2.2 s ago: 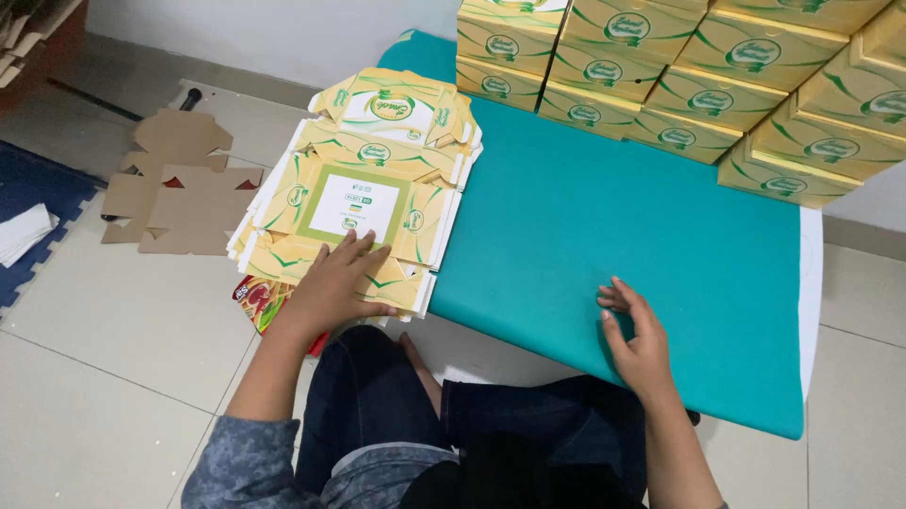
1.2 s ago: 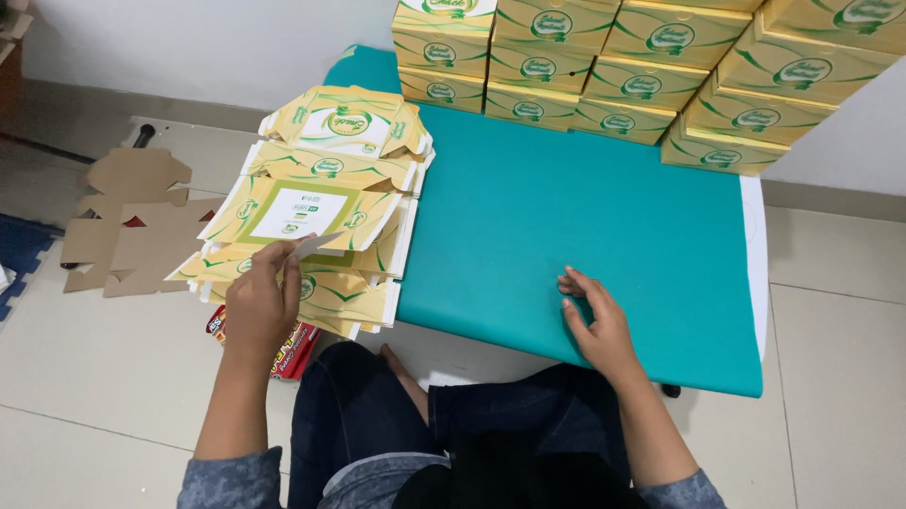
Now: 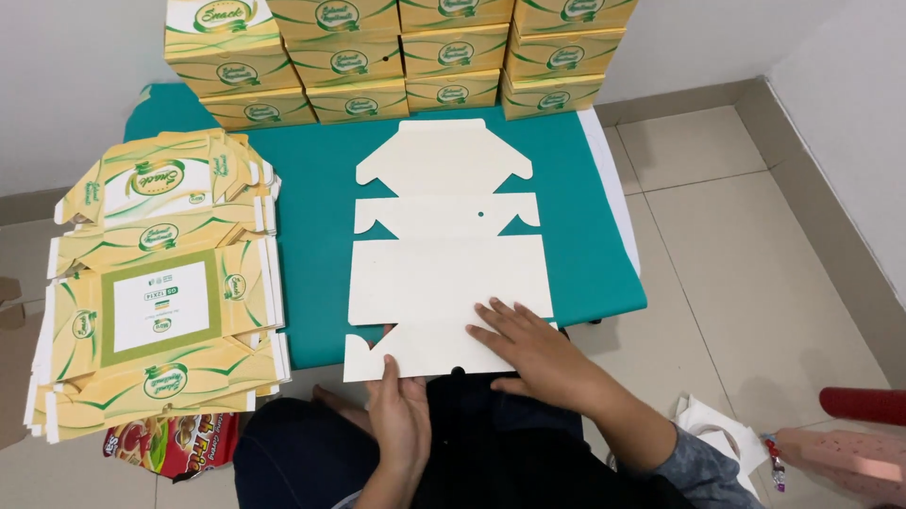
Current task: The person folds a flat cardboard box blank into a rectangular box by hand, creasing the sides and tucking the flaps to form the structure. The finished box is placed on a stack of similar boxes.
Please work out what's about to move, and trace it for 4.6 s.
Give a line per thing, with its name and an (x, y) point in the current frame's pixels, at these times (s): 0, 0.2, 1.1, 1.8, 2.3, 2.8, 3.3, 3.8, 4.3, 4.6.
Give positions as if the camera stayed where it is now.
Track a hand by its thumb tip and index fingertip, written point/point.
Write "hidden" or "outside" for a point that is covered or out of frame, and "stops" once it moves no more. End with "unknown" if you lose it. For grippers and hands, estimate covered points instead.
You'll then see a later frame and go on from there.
yellow cardboard snack box blank: (446, 252) (446, 245) (443, 217) (444, 216) (448, 226) (453, 239) stops
left hand: (387, 357)/(370, 333) (410, 379)/(414, 368) (474, 351)/(434, 291) (452, 364)/(410, 294) (422, 326)/(421, 308) (481, 315)/(456, 265) (493, 335)/(454, 269) (477, 364)/(438, 284) stops
right hand: (496, 385)/(471, 322) (512, 323)/(499, 311) (477, 331)/(484, 280) (447, 322)/(441, 281) (500, 311)/(487, 293) (478, 209)/(478, 206) (479, 281)/(469, 248) (437, 333)/(448, 282) (520, 316)/(540, 269) (461, 315)/(476, 269)

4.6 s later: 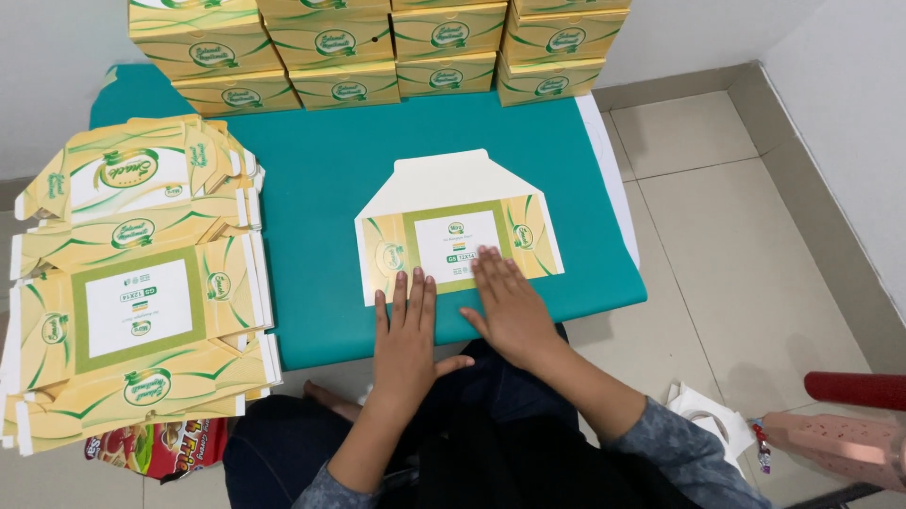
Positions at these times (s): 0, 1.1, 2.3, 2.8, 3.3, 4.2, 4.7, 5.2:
yellow cardboard snack box blank: (456, 230) (471, 242) (449, 217) (449, 217) (447, 217) (449, 218) (450, 217) (525, 103)
left hand: (475, 364)/(433, 280) (410, 311)/(378, 287) (467, 365)/(440, 279) (471, 367)/(442, 279) (464, 347)/(440, 277) (439, 354)/(406, 291) stops
right hand: (457, 311)/(472, 263) (550, 278)/(577, 226) (460, 313)/(447, 283) (522, 294)/(519, 269) (482, 305)/(470, 283) (514, 288)/(505, 279) (534, 190)/(538, 178) (589, 207)/(575, 192)

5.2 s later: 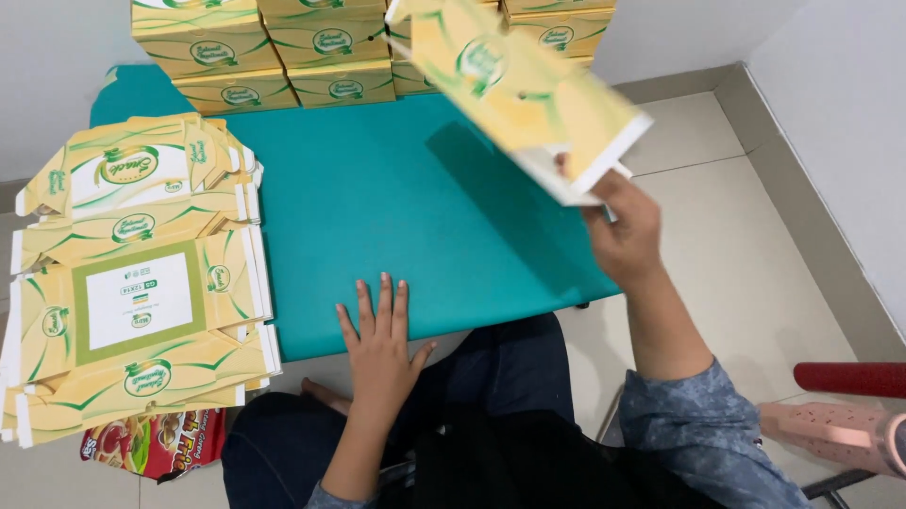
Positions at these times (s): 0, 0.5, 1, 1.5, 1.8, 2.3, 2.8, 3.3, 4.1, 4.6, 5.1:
yellow cardboard snack box blank: (517, 92) (494, 213) (477, 213) (477, 208) (474, 208) (478, 209) (475, 211) (475, 204) stops
left hand: (433, 344)/(404, 283) (395, 316)/(401, 275) (365, 283)/(364, 275) (368, 269)/(363, 266) (385, 304)/(377, 282) (403, 303)/(380, 275) (436, 330)/(388, 275) (451, 338)/(411, 266) (456, 334)/(412, 269) (457, 334)/(413, 269) (515, 318)/(489, 248)
right hand: (579, 192)/(565, 177) (453, 318)/(447, 277) (454, 309)/(449, 276) (407, 297)/(388, 275) (388, 299)/(373, 278) (403, 292)/(385, 273) (437, 314)/(421, 283) (432, 243)/(429, 230) (483, 270)/(473, 257) (474, 271)/(463, 261) (502, 267)/(492, 260)

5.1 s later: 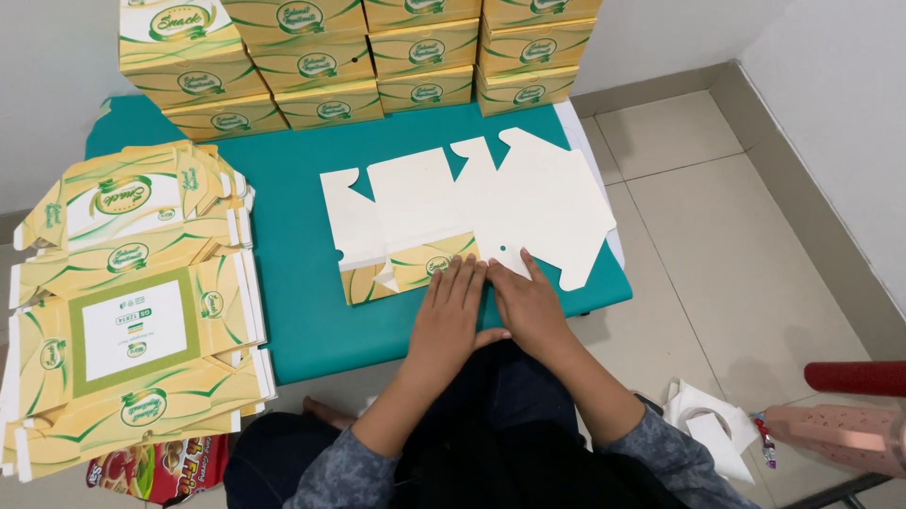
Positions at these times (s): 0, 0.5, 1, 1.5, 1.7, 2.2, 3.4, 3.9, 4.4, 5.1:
yellow cardboard snack box blank: (467, 218) (445, 239) (441, 243) (438, 242) (438, 242) (437, 242) (428, 250) (427, 249) (431, 243) (432, 250)
left hand: (509, 335)/(480, 266) (492, 353)/(462, 286) (495, 363)/(466, 289) (496, 362)/(463, 290) (497, 356)/(463, 289) (496, 359)/(464, 289) (476, 365)/(448, 300) (530, 368)/(497, 295) (534, 358)/(501, 287) (534, 361)/(498, 293)
right hand: (494, 284)/(484, 277) (506, 331)/(493, 297) (483, 270)/(490, 234) (475, 297)/(458, 270) (503, 301)/(489, 277) (490, 303)/(476, 280) (521, 276)/(522, 239) (514, 270)/(519, 239) (515, 271)/(519, 241) (503, 317)/(496, 280)

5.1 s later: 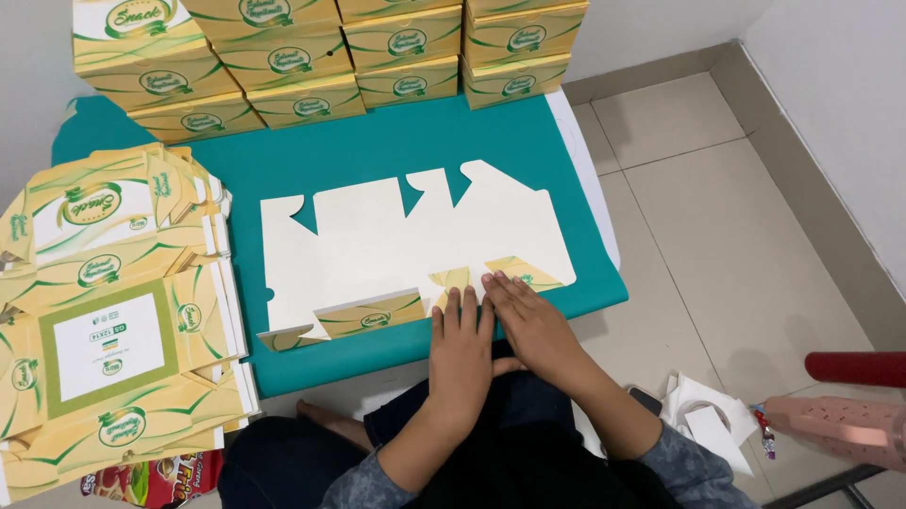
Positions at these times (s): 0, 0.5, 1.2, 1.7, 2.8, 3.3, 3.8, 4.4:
yellow cardboard snack box blank: (416, 254) (414, 255) (414, 255) (413, 254) (443, 243) (418, 236) stops
left hand: (525, 366)/(487, 296) (523, 358)/(486, 298) (524, 365)/(486, 297) (512, 373)/(495, 301) (428, 369)/(412, 332) (393, 380)/(392, 377) (391, 375)/(390, 371) (389, 371)/(389, 373)
right hand: (492, 322)/(483, 285) (555, 306)/(542, 284) (568, 304)/(559, 282) (551, 311)/(532, 284) (495, 376)/(499, 369) (433, 362)/(437, 361) (417, 384)/(393, 361) (471, 355)/(450, 343)

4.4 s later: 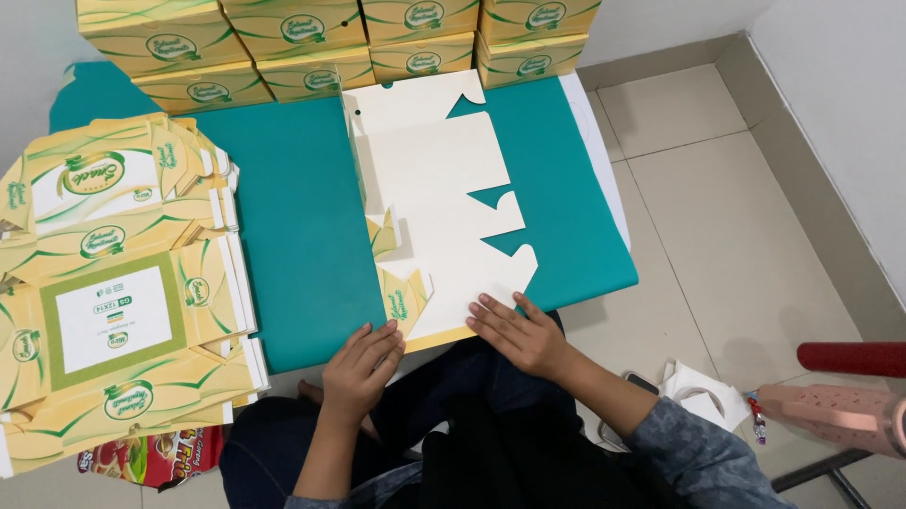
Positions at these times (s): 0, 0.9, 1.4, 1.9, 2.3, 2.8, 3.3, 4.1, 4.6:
yellow cardboard snack box blank: (436, 209) (440, 214) (449, 249) (460, 236) (490, 235) (491, 228) stops
left hand: (402, 346)/(403, 348) (398, 353)/(397, 352) (334, 368)/(328, 350) (342, 357)/(323, 306) (377, 297)/(363, 277) (364, 300)/(353, 286) (376, 314)/(366, 301) (425, 357)/(360, 297) (434, 361)/(381, 291)
right hand: (486, 331)/(466, 319) (495, 331)/(479, 307) (481, 359)/(471, 342) (449, 328)/(426, 321) (427, 340)/(411, 310) (408, 283)/(407, 248) (399, 296)/(385, 280) (449, 310)/(434, 265) (450, 310)/(429, 266)

